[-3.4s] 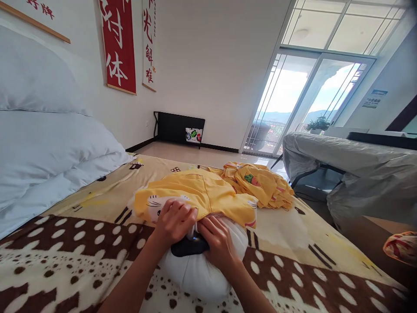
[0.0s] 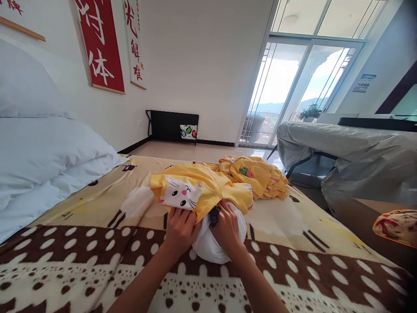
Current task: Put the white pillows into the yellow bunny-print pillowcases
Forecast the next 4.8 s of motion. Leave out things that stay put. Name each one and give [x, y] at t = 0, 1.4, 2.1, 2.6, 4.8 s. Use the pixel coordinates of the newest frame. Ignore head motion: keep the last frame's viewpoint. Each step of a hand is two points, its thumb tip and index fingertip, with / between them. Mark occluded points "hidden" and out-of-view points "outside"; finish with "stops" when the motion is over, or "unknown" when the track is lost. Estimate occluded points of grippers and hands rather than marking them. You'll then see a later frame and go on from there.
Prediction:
white pillow: [218, 237] hidden [205, 237] [198, 244] [157, 224]
yellow bunny-print pillowcase: [202, 188] [195, 192] [188, 189] [182, 190] [135, 164]
left hand: [198, 217]/[195, 225] [208, 229]/[206, 237] [169, 204]/[169, 207] [180, 218]/[182, 218] [117, 197]/[124, 184]

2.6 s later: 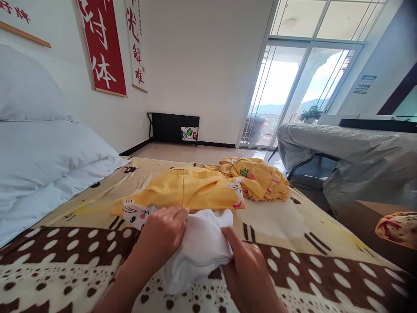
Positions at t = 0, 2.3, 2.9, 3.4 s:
white pillow: [199, 245] [158, 225] [152, 214] [118, 218]
yellow bunny-print pillowcase: [182, 191] [136, 166] [130, 171] [102, 176]
left hand: [180, 219]/[183, 219] [119, 198]/[126, 186] [98, 210]/[106, 196] [61, 218]/[65, 190]
right hand: [230, 257]/[216, 238] [133, 207]/[127, 194] [140, 219]/[141, 207] [140, 227]/[123, 213]

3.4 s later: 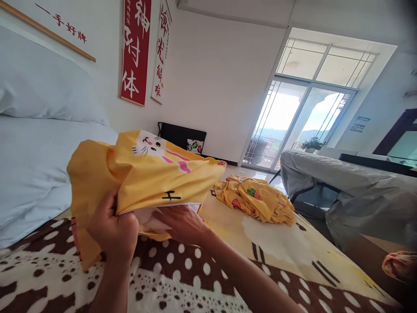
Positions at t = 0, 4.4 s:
white pillow: [156, 217] [214, 231]
yellow bunny-print pillowcase: [147, 178] [213, 286]
left hand: [123, 209]/[129, 186] [130, 244]/[125, 242]

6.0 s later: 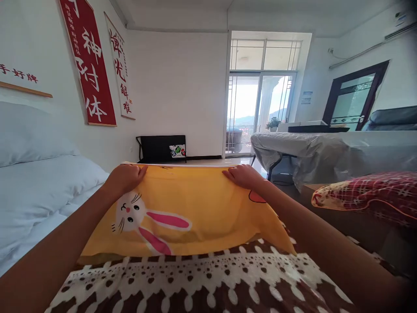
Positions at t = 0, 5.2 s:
yellow bunny-print pillowcase: [189, 210] [176, 196]
left hand: [147, 168]/[139, 180] [82, 151]/[77, 150]
right hand: [223, 174]/[232, 180] [268, 142]/[271, 147]

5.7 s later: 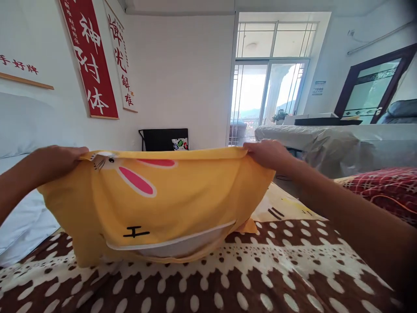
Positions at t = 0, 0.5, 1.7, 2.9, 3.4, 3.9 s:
white pillow: [176, 247] [166, 247] [163, 249] [197, 269] [191, 235] [172, 239]
yellow bunny-print pillowcase: [166, 202] [164, 199] [170, 202] [197, 216] [200, 185] [176, 189]
right hand: [248, 154]/[247, 155] [251, 139]/[253, 141] [263, 146]/[265, 146] [295, 149]/[295, 148] [323, 113]/[322, 106] [280, 125]/[279, 129]

